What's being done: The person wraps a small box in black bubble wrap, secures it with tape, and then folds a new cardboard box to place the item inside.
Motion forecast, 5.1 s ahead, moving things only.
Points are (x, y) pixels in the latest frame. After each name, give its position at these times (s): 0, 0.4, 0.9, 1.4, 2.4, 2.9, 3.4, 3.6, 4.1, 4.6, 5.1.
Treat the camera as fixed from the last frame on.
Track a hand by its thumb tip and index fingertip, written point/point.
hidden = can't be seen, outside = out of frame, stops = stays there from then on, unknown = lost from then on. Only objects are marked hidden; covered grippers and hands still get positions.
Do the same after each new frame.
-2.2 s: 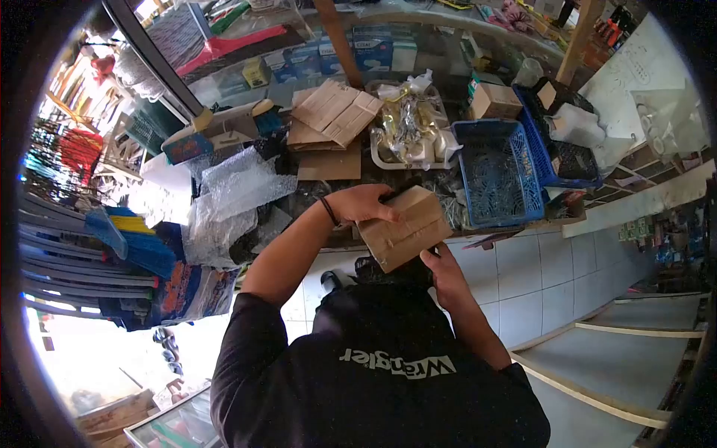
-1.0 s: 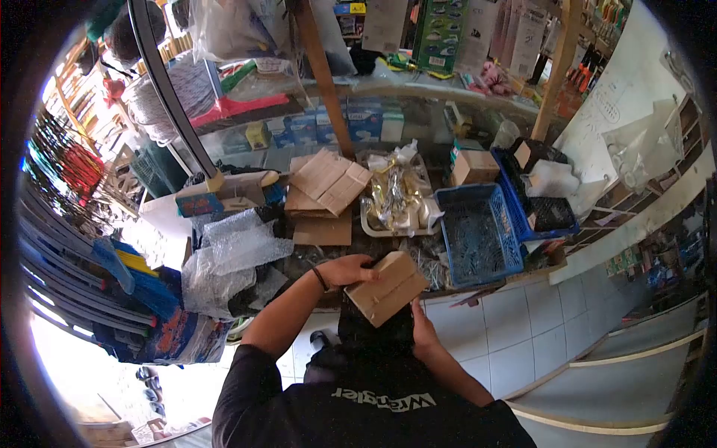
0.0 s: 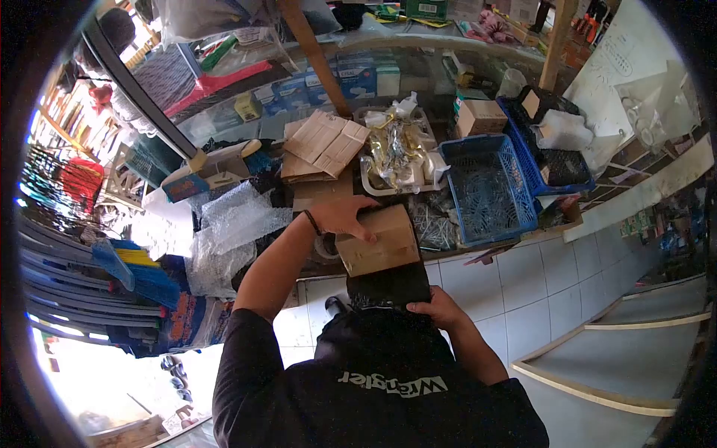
small brown cardboard box: (378, 240) (390, 230) (401, 252) hidden hidden hidden hidden hidden hidden hidden hidden
black bubble wrap sheet: (388, 286) (390, 280) (396, 282) (407, 279) (409, 277) (408, 271) (405, 269) (402, 270) (406, 274) stops
left hand: (372, 243)/(373, 205) (381, 246)/(387, 201) (390, 261)/(397, 235) (394, 276)/(404, 262) (393, 284)/(412, 243) (392, 280)/(412, 241) (391, 267)/(408, 235) (395, 274)/(403, 248) (398, 271)/(414, 258) (393, 273)/(413, 254) (388, 267)/(408, 255)
right hand: (408, 307)/(404, 294) (409, 291)/(398, 282) (414, 283)/(409, 278) (416, 283)/(410, 280) (415, 294)/(405, 295) (413, 291)/(403, 294) (413, 289)/(405, 292) (414, 293)/(408, 293) (412, 300)/(405, 300) (418, 306)/(410, 300) (423, 260)/(413, 258)

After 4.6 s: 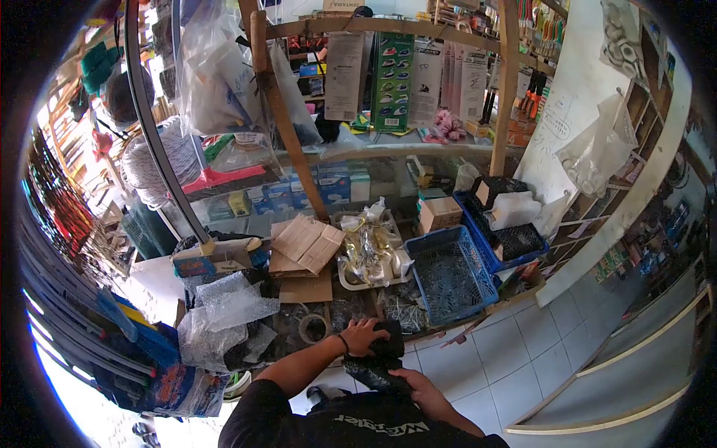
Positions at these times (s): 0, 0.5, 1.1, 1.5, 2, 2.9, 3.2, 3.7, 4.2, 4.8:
black bubble wrap sheet: (381, 354) (395, 352) (381, 326) (361, 316) (344, 308) (338, 317) (348, 322) (349, 314) (357, 286) (373, 276)
left hand: (371, 354)/(387, 336) (365, 348)/(382, 337) (370, 338)/(371, 323) (370, 350)/(364, 332) (353, 326)/(342, 329) (353, 316)/(348, 305) (360, 318)/(356, 318) (355, 350)/(361, 316) (366, 328)/(363, 307) (370, 318)/(365, 314)
right hand: (395, 379)/(388, 376) (396, 341)/(387, 340) (397, 325)/(388, 324) (408, 322)/(389, 323) (388, 317)/(394, 309) (392, 314)/(387, 309) (390, 321)/(389, 320) (390, 354)/(385, 320) (392, 322)/(383, 303) (387, 327)/(380, 297)

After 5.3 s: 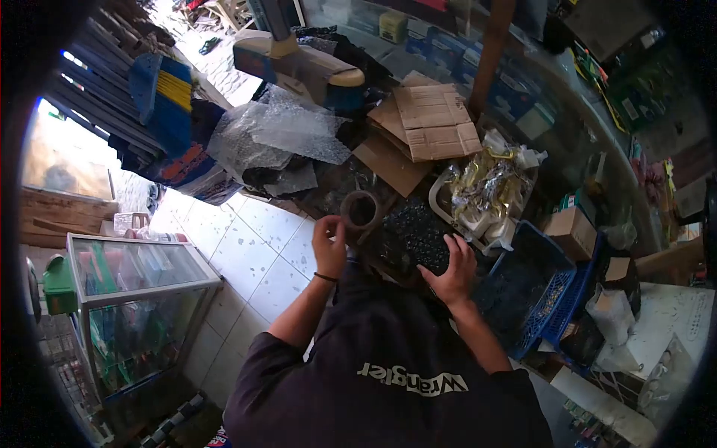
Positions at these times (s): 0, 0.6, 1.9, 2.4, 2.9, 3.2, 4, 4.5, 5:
black bubble wrap sheet: (419, 234) (374, 217) (374, 208) stops
roll of clear tape: (361, 209) (361, 209) (367, 205) (349, 210) (326, 219) (308, 228) (298, 239) (310, 238) (327, 239)
black-handled scissors: (361, 183) (361, 183) (361, 183) (361, 183) (361, 183) (361, 183) (356, 190) (359, 196) (408, 236)
left hand: (342, 224)/(341, 221) (292, 204)/(292, 201) (343, 180)/(346, 173) (326, 170)/(324, 170) (305, 170)/(304, 170) (290, 179)/(288, 179) (268, 193)/(273, 194) (284, 191)/(287, 192) (317, 189)/(319, 192)
right hand: (423, 266)/(448, 235) (386, 237)/(398, 218) (348, 199)/(355, 202) (329, 204)/(341, 211) (303, 229)/(317, 226) (291, 247)/(304, 240) (356, 214)/(364, 204) (359, 208)/(368, 199) (404, 253)/(413, 240)

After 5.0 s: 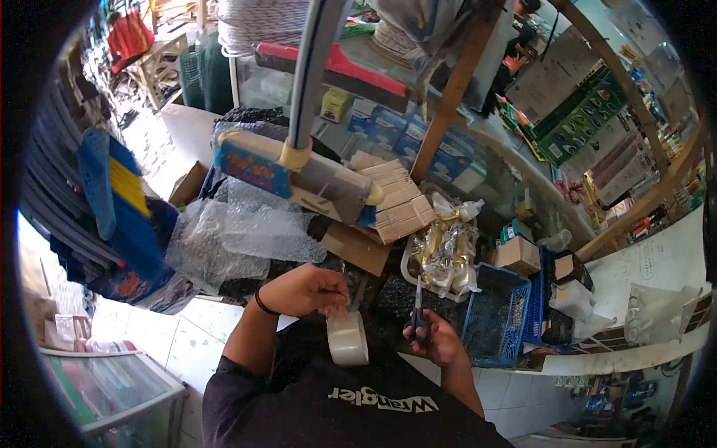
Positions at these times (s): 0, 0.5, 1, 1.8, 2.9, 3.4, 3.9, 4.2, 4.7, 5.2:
roll of clear tape: (347, 338) (380, 332) (377, 331) (381, 328) (374, 325) stops
black-handled scissors: (418, 314) (421, 297) (413, 290) (413, 289) (406, 286) (432, 305) (425, 308) (419, 302) stops
left hand: (343, 300)/(344, 302) (390, 298)/(388, 298) (388, 296)/(387, 297) (392, 293)/(391, 291) (385, 297)/(378, 294) (386, 290)/(382, 290) stops
right hand: (418, 327)/(416, 314) (407, 303)/(420, 286) (400, 297)/(413, 279) (398, 297)/(413, 281) (391, 301)/(407, 270) (446, 335)/(436, 301) (446, 329)/(434, 302) (443, 323)/(429, 299) (447, 306)/(429, 297) (440, 317)/(424, 297)

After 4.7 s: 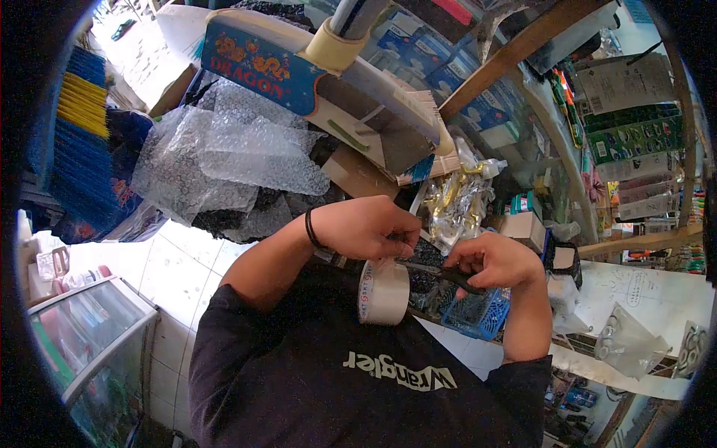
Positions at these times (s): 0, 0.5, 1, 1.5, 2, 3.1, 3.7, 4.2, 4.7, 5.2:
roll of clear tape: (383, 292) (382, 293) (382, 295) (384, 294) (388, 293) (372, 315) (302, 347) (299, 375) (330, 290) (329, 252)
black-handled scissors: (444, 274) (442, 273) (442, 275) (440, 276) (434, 271) (465, 286) (334, 230) hidden hidden hidden
left hand: (409, 257)/(402, 251) (408, 255)/(402, 251) (407, 256)/(401, 251) (410, 256)/(404, 250) (413, 256)/(405, 248) (388, 245)/(383, 263) (250, 306)/(288, 300) (243, 356)/(277, 329) (280, 338)/(276, 314) (255, 391)/(234, 383)
right hand: (468, 287)/(450, 270) (459, 298)/(444, 268) (460, 301)/(444, 271) (457, 301)/(440, 269) (450, 298)/(434, 263) (472, 306)/(460, 280) (329, 254)/(333, 242) (328, 311)/(327, 306) (323, 311)/(330, 297) (333, 342)/(336, 334)

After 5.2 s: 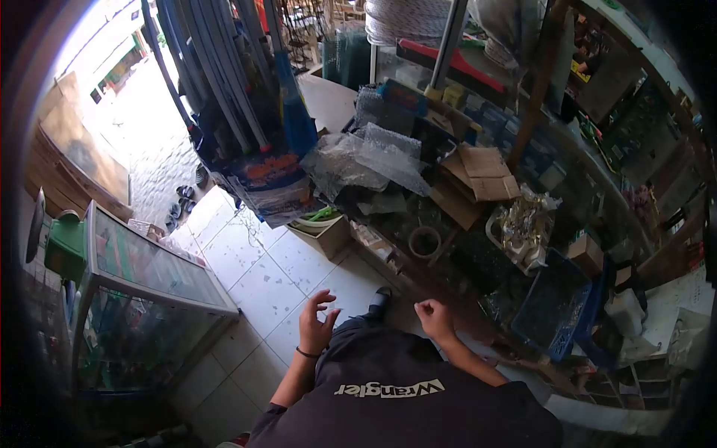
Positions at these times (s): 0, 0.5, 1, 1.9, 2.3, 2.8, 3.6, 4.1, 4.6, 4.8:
small piece of clear tape: (329, 310) (445, 337) (486, 316) (507, 286) (499, 278) (497, 263) (489, 255) stops
left hand: (339, 310)/(328, 290) (440, 340)/(441, 301) (486, 313)/(498, 284) (482, 247)/(485, 239) (484, 245)/(486, 238) (483, 246)/(484, 241) stops
right hand: (416, 306)/(420, 305) (463, 329)/(446, 334) (489, 317)/(483, 319) (513, 285)/(510, 286) (504, 275)/(500, 278) (501, 262)/(500, 264) (490, 255)/(493, 256) stops

